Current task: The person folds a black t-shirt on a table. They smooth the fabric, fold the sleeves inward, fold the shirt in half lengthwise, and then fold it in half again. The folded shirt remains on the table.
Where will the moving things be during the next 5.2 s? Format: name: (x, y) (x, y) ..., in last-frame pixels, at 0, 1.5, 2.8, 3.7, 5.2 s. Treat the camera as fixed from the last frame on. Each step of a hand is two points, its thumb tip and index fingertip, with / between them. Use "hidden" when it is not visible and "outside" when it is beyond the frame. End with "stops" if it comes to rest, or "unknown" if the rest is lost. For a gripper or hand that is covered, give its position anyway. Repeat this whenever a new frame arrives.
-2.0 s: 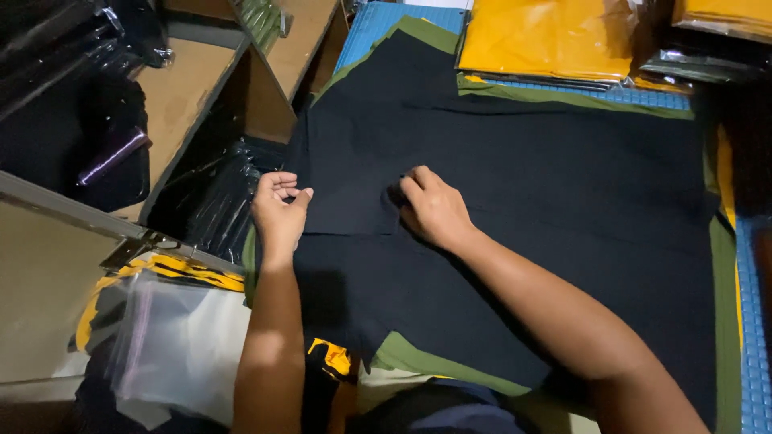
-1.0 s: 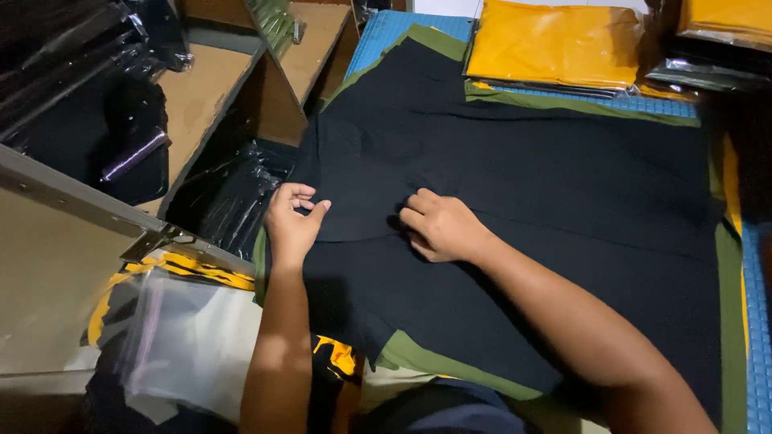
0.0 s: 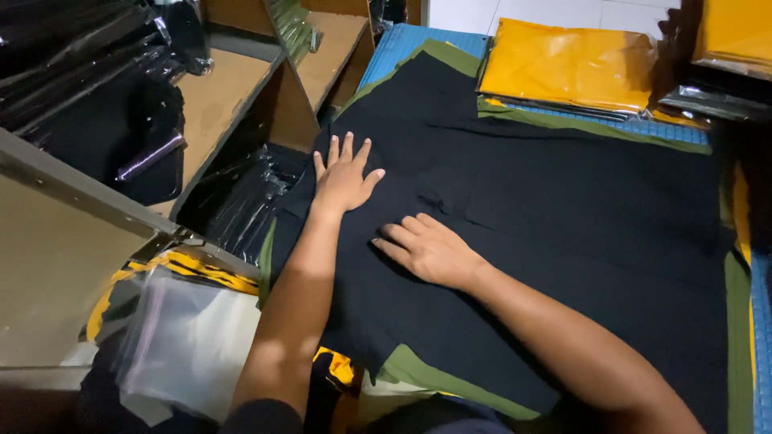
left hand: (382, 170)/(367, 144) (437, 193)/(450, 198) (439, 206)/(453, 214) (594, 258)/(609, 257) (617, 261)/(616, 261)
right hand: (386, 254)/(380, 245) (677, 267)/(686, 270) (719, 296)/(718, 288) (705, 232)/(720, 207) (706, 244)/(715, 221)

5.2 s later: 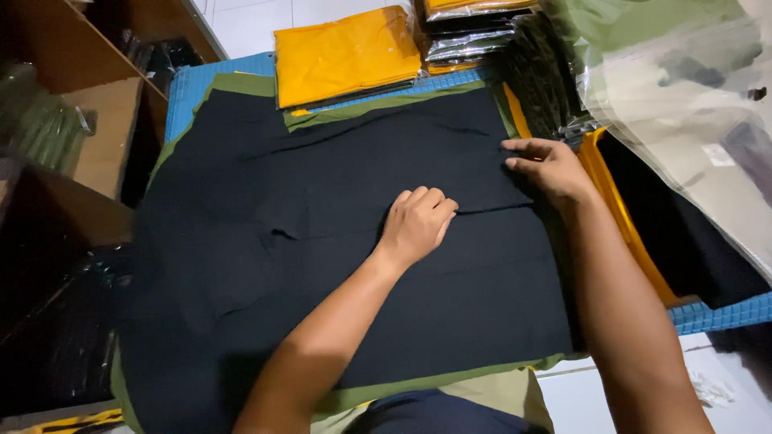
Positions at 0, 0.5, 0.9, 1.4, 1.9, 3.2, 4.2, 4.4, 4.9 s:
left hand: (450, 212)/(449, 212) (451, 212)/(448, 213) (450, 213)/(448, 212) (450, 214)/(448, 213) (449, 214)/(448, 215) (450, 221)/(441, 227) (374, 220)/(332, 185) (322, 233)/(289, 190) (284, 231)/(286, 214)
right hand: (505, 165)/(504, 143) (518, 160)/(504, 135) (506, 160)/(506, 146) (517, 157)/(511, 148) (508, 171)/(526, 154) (510, 204)/(510, 163) (456, 225)/(480, 159) (457, 228)/(468, 163) (468, 226)/(465, 168)

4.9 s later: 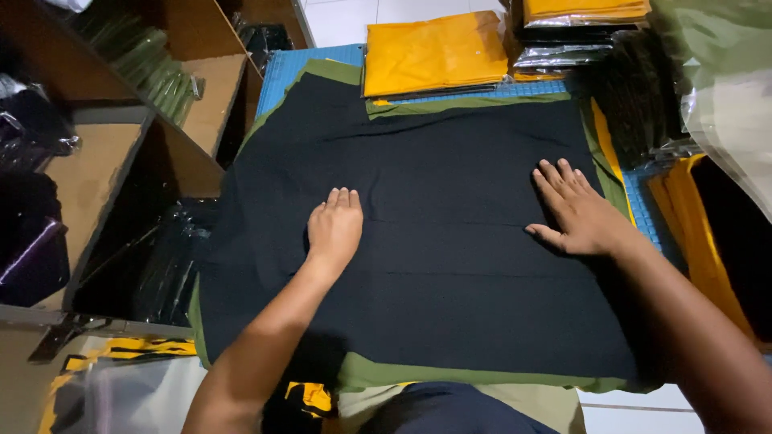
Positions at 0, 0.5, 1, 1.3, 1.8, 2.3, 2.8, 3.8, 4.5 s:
left hand: (349, 209)/(353, 194) (359, 213)/(369, 193) (361, 220)/(362, 198) (396, 195)/(379, 203) (431, 204)/(396, 167) (288, 163)/(287, 165) (240, 184)/(237, 193) (252, 197)/(230, 191) (251, 200)/(233, 199)
right hand: (529, 233)/(535, 175) (566, 223)/(541, 190) (588, 224)/(564, 194) (531, 206)/(537, 185) (505, 210)/(528, 158) (467, 215)/(461, 180) (327, 246)/(323, 244) (327, 242)/(329, 241) (277, 278)/(273, 271)

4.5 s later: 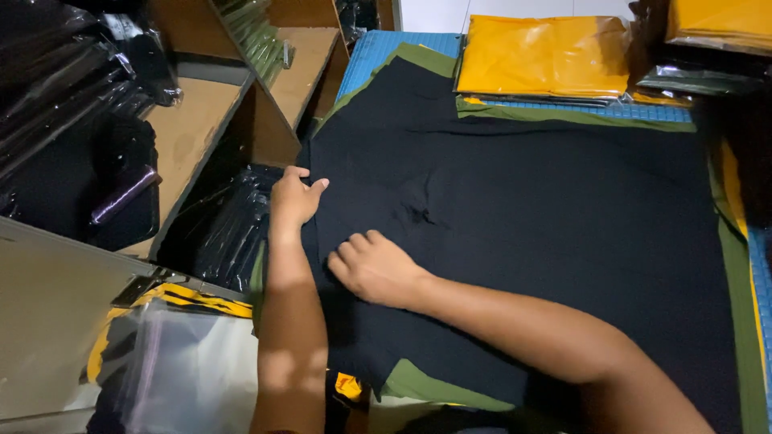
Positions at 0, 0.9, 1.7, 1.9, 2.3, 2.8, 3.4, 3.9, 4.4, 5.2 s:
left hand: (322, 181)/(305, 176) (369, 169)/(365, 140) (393, 193)/(393, 164) (377, 181)/(376, 155) (358, 182)/(363, 160) (353, 181)/(356, 163) (355, 170)/(354, 178) (335, 166)/(336, 170) (331, 158)/(333, 156) (308, 184)/(335, 181)
right hand: (343, 269)/(339, 260) (332, 268)/(335, 264) (334, 263)/(339, 265) (333, 277)/(340, 267) (419, 200)/(431, 167) (365, 268)/(355, 222) (322, 264)/(317, 261) (391, 181)/(371, 174) (404, 184)/(399, 175) (344, 246)/(332, 244)

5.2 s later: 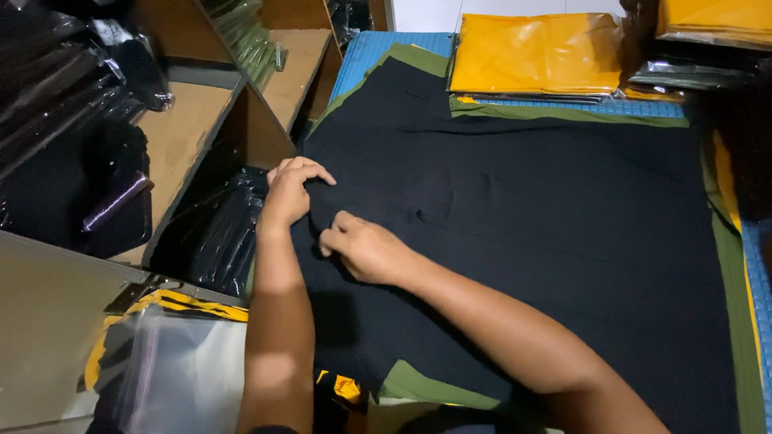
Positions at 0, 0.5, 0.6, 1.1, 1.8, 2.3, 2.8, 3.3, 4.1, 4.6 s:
left hand: (304, 188)/(331, 185) (313, 181)/(326, 176) (316, 171)/(323, 166) (361, 168)/(348, 177) (397, 241)/(388, 221) (380, 187)/(369, 194) (343, 182)/(331, 161) (324, 170)/(303, 162) (357, 177)/(333, 167) (359, 175)/(331, 160)
right hand: (341, 250)/(329, 248) (347, 209)/(333, 189) (362, 198)/(353, 173) (403, 183)/(397, 170) (412, 179)/(407, 166) (411, 185)/(417, 168) (364, 242)/(375, 184) (363, 243)/(374, 184) (361, 236)/(372, 182) (381, 250)/(401, 176)

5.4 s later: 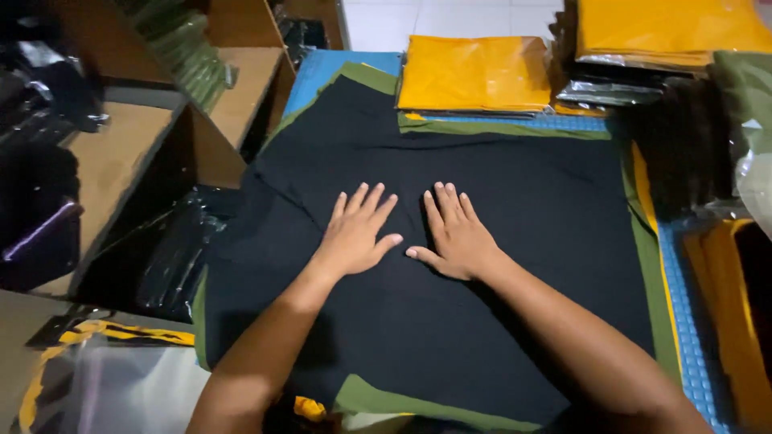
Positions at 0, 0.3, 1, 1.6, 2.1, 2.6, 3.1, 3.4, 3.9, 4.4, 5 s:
black t-shirt: (440, 197) (440, 197) (440, 200) (439, 204) (433, 202) (434, 201) (434, 201) (434, 201) (435, 201) (430, 201) (391, 196)
left hand: (399, 239)/(393, 199) (402, 241)/(401, 207) (401, 239)/(400, 239) (488, 242)/(461, 194) (443, 224)/(410, 182) (497, 264)/(516, 230) (498, 264)/(516, 233) (498, 265)/(517, 233) (499, 266)/(517, 233) (498, 269)/(513, 233) (471, 229)/(481, 206)
right hand: (407, 254)/(426, 199) (462, 270)/(486, 207) (608, 283)/(617, 266) (550, 251)/(580, 204) (585, 237)/(618, 202) (591, 232)/(630, 196) (610, 237)/(610, 220) (609, 260)/(605, 234) (605, 271)/(601, 226) (578, 254)/(574, 207) (481, 250)/(496, 225)

